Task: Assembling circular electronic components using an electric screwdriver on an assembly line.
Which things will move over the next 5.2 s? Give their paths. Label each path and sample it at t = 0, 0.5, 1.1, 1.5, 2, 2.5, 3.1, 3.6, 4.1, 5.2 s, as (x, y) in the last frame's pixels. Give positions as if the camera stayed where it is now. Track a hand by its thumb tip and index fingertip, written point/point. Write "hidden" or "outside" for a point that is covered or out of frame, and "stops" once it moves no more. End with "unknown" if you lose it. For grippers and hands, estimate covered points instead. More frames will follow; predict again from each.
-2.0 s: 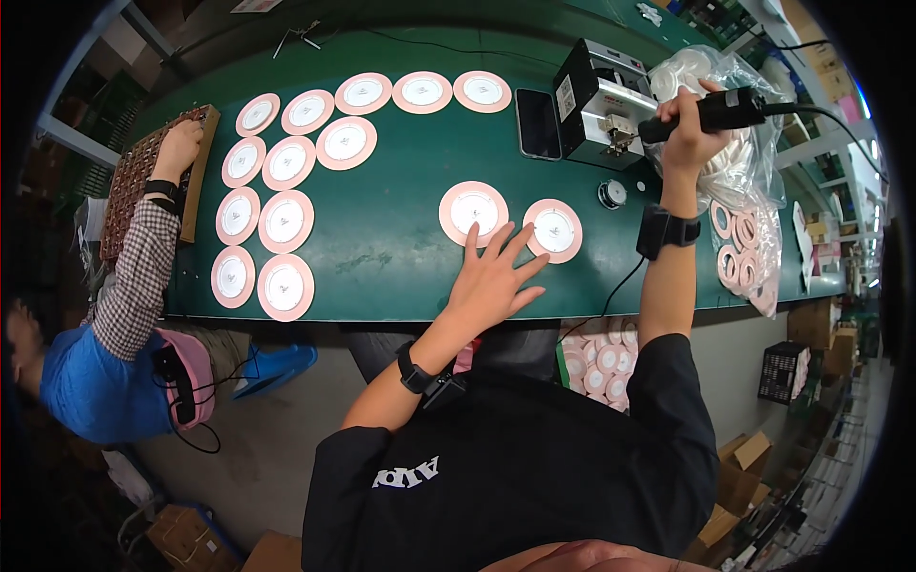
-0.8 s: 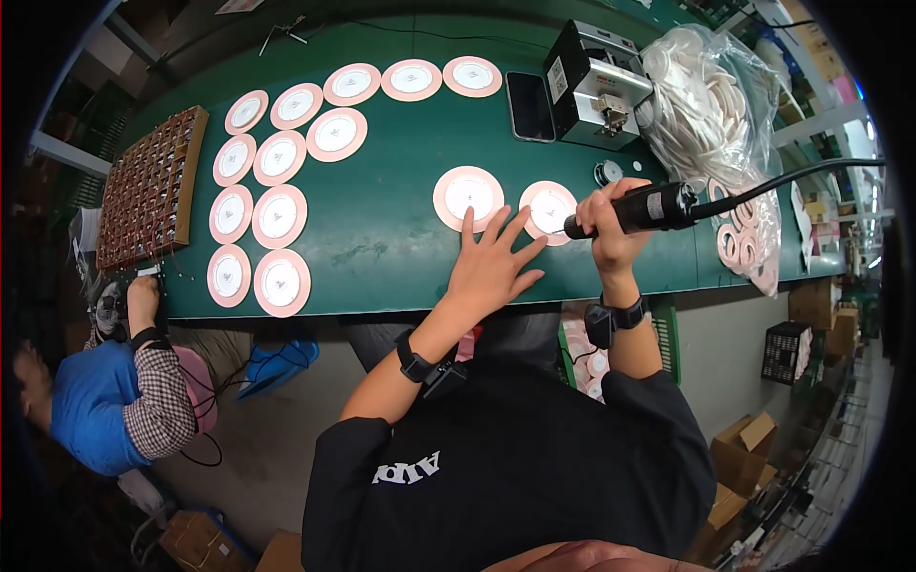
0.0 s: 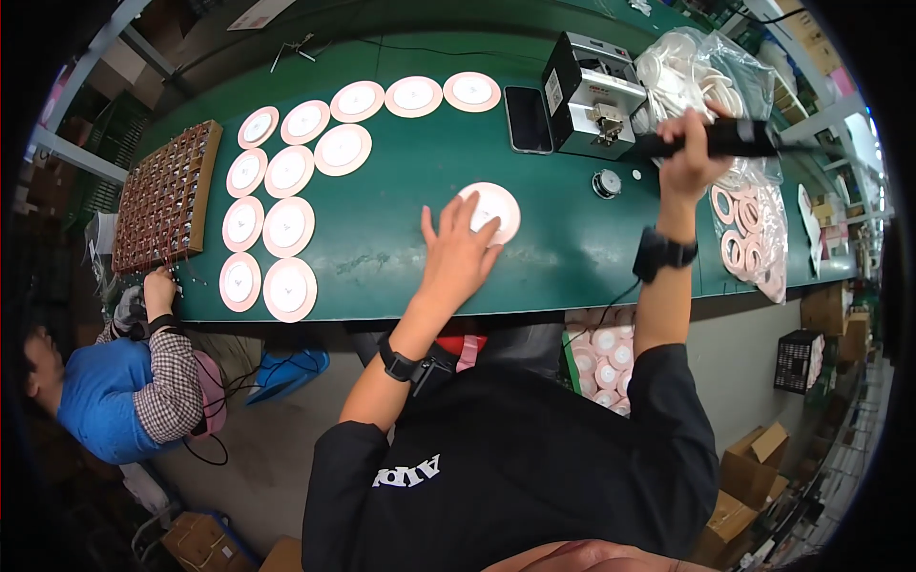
black electric screwdriver: (708, 140) (674, 182) (638, 206) (635, 224) (629, 233) (627, 219) (624, 204) (614, 194) (698, 113) (614, 172)
pink and white disc: (487, 214) (524, 224) (525, 222) (524, 223) (523, 224) (524, 224) (526, 225) (527, 223) stops
left hand: (496, 251)/(495, 221) (533, 261)/(541, 235) (534, 252)/(531, 229) (532, 251)/(527, 242) (525, 249)/(522, 243) (525, 251)/(520, 247) (536, 260)/(536, 231) (542, 255)/(542, 223) (518, 254)/(529, 234) (545, 248)/(548, 216)
right hand: (689, 113)/(707, 101) (645, 156)/(660, 147) (603, 194)/(617, 170) (601, 212)/(615, 185) (597, 222)/(613, 194) unknown

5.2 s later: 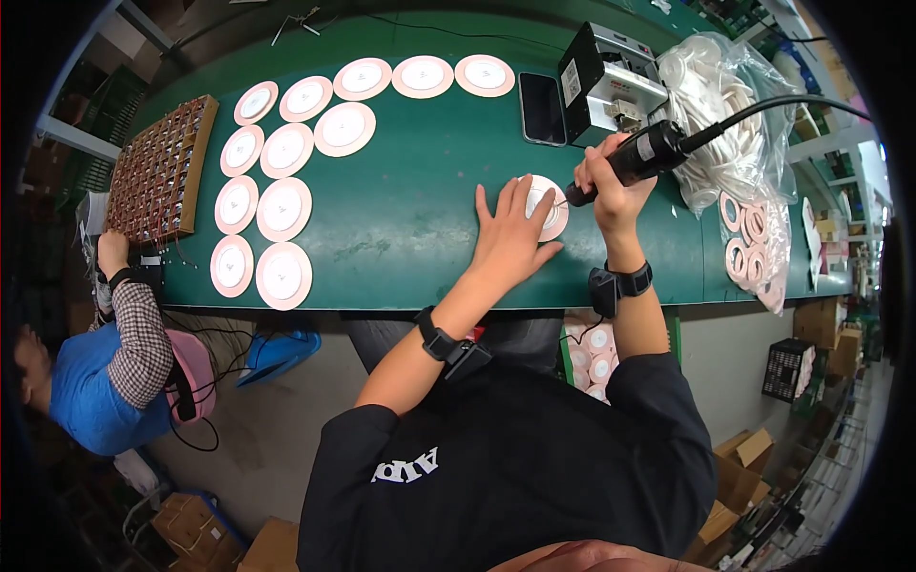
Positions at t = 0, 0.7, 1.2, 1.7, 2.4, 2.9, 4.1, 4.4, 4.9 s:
black electric screwdriver: (630, 162) (691, 99) (657, 183) (646, 181) (696, 147) (656, 195) (706, 318) (730, 337) (705, 102)
pink and white disc: (537, 209) (544, 211) (546, 213) (545, 209) (548, 214) hidden (649, 309) hidden hidden
pink and white disc: (484, 76) (484, 76) (484, 76) (484, 76) (484, 76) (484, 76) (482, 93) (501, 149) (529, 205)
pink and white disc: (422, 76) (422, 76) (422, 76) (422, 76) (422, 76) (422, 76) (416, 96) (431, 145) (459, 193)
left hand: (552, 241)/(556, 208) (529, 249)/(541, 231) (533, 249)/(543, 229) (562, 237)/(568, 207) (535, 244)/(550, 232) unknown
right hand: (591, 150)/(603, 144) (666, 86)/(675, 81) (623, 169)/(637, 159) (612, 169)/(627, 165) (666, 123)/(676, 118) (623, 180)/(635, 174) (696, 291)/(708, 286) (726, 306)/(736, 304) (682, 81)/(694, 87)

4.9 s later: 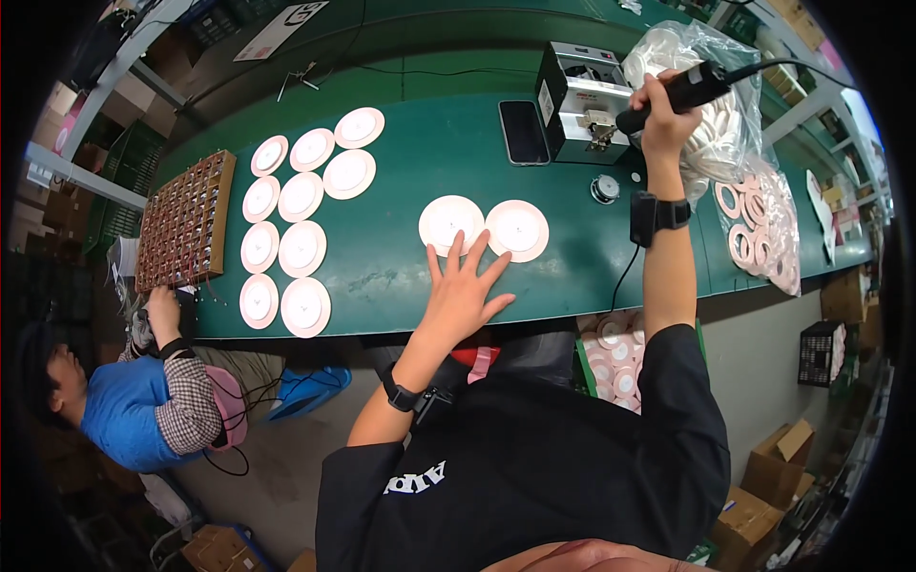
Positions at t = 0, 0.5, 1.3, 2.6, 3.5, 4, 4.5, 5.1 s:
black electric screwdriver: (674, 96) (640, 189) (604, 176) (625, 176) (654, 92) (641, 186) (628, 172) (629, 172)
pink and white disc: (515, 230) (525, 233) (521, 235) (541, 233) (551, 242) (555, 240) (555, 240) hidden
left hand: (509, 299)/(506, 256) (520, 298)/(521, 261) (544, 285)/(538, 244) (558, 273)/(560, 241) (543, 271)/(553, 246) (558, 272)/(564, 240) (564, 270)/(566, 236) unknown
right hand: (648, 80)/(660, 83) (605, 180)/(615, 162) (564, 176)/(580, 166) (587, 173)/(602, 163) (619, 86)/(628, 83) (604, 177)/(616, 161) (588, 165)/(601, 154) (589, 165)/(602, 147)

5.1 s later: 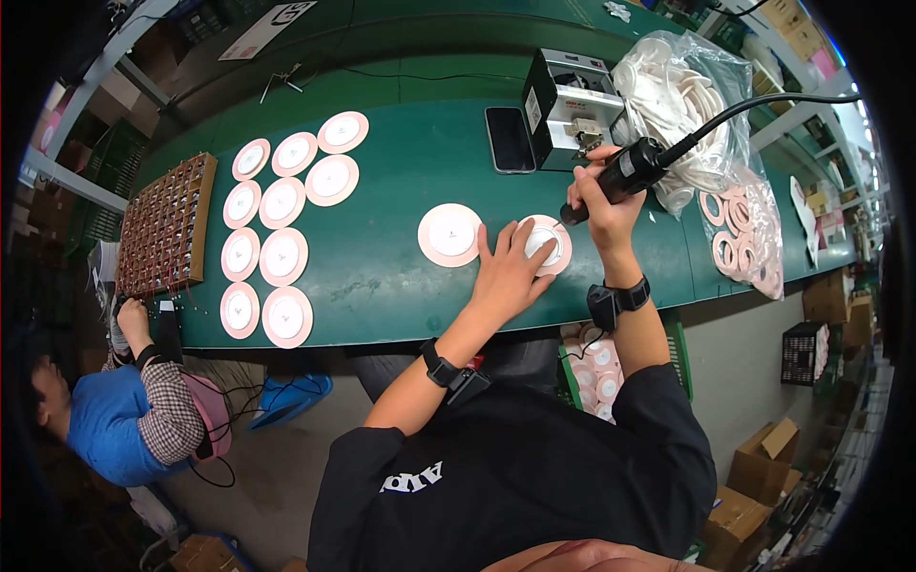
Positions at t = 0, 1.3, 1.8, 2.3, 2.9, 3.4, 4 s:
black electric screwdriver: (617, 179) (654, 100) (620, 194) (605, 181) (654, 101) (693, 123) (656, 98)
pink and white disc: hidden (539, 249) (537, 249) (537, 248) (535, 244) (625, 309) hidden
pink and white disc: (451, 235) (451, 235) (451, 235) (451, 235) (451, 235) (451, 235) (497, 245)
right hand: (577, 172)/(590, 154) (624, 84)/(635, 85) (584, 183)/(596, 172) (565, 182)/(579, 176) (623, 86)/(634, 74) (657, 101)/(662, 82) (626, 86)/(636, 82)

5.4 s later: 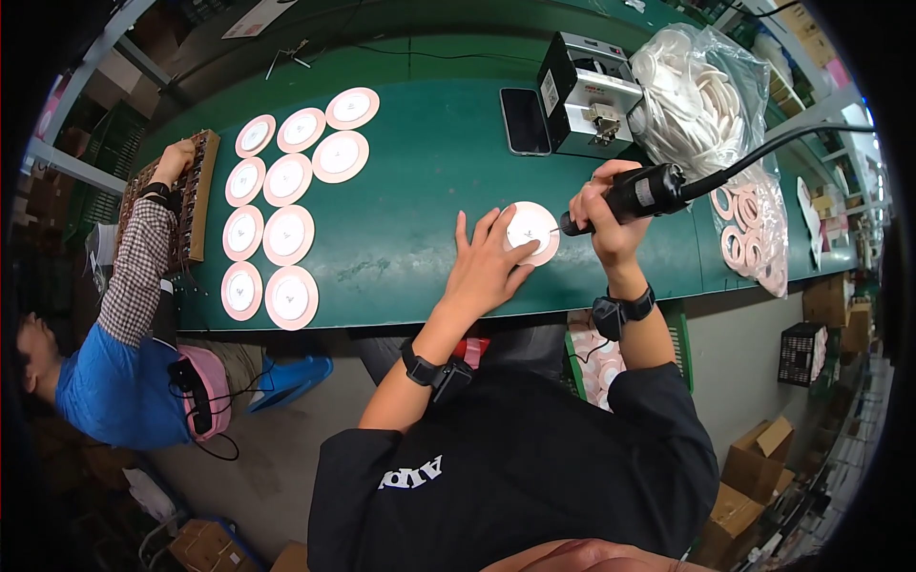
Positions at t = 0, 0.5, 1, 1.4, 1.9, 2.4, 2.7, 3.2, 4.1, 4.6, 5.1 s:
black electric screwdriver: (627, 197) (624, 194) (660, 74) (635, 168) (611, 156) (674, 85) (658, 108) (608, 153) (657, 79) (626, 161) (621, 158)
left hand: (527, 270)/(535, 246) (546, 261)/(550, 227) (521, 261)/(532, 237) (543, 259)/(544, 230) (547, 258)/(547, 219) (512, 255)/(534, 234) (529, 252)/(540, 225) (540, 260)/(541, 226) (517, 254)/(538, 241) (525, 257)/(536, 242) (535, 264)/(541, 236)
right hand: (585, 190)/(600, 174) (586, 182)/(602, 175) (633, 60)/(645, 57) (601, 155)/(615, 142) (573, 155)/(589, 148) (642, 67)/(652, 67) (629, 96)/(638, 92) (568, 151)/(581, 142) (628, 69)/(632, 64) (590, 154)/(596, 137) (583, 154)/(594, 146)

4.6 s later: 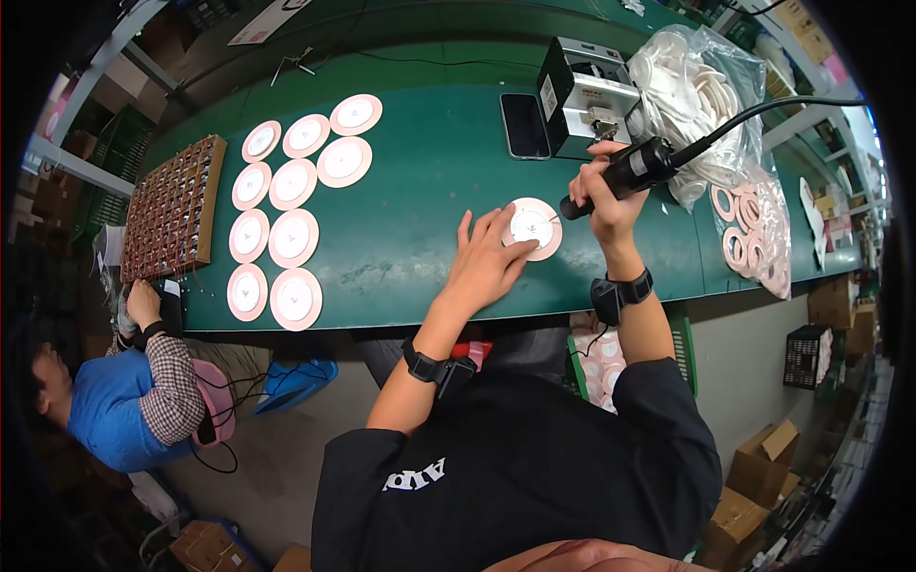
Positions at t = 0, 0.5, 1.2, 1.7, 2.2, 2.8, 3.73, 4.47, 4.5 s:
black electric screwdriver: (623, 176) (618, 172) (682, 248) (695, 111) (657, 184) (616, 186) (644, 177) (645, 186) (648, 186)
pink and white disc: (295, 299) (295, 299) (296, 300) (478, 257) (525, 240) (532, 238) hidden (552, 235) (554, 236)
pink and white disc: (246, 292) (246, 292) (245, 299) (409, 254) (455, 229) stops
left hand: (522, 261)/(533, 246) (531, 267)/(538, 240) (298, 324)/(272, 300) (468, 281)/(445, 247) (526, 276)/(516, 236) (549, 271)/(540, 229) unknown
right hand: (586, 168)/(593, 150) (579, 167)/(591, 159) (670, 227)/(683, 198) (667, 91)/(683, 75) (619, 168)/(636, 148) (576, 183)/(593, 169) (607, 166)/(619, 148) (607, 175)/(616, 166) (618, 176)/(628, 167)

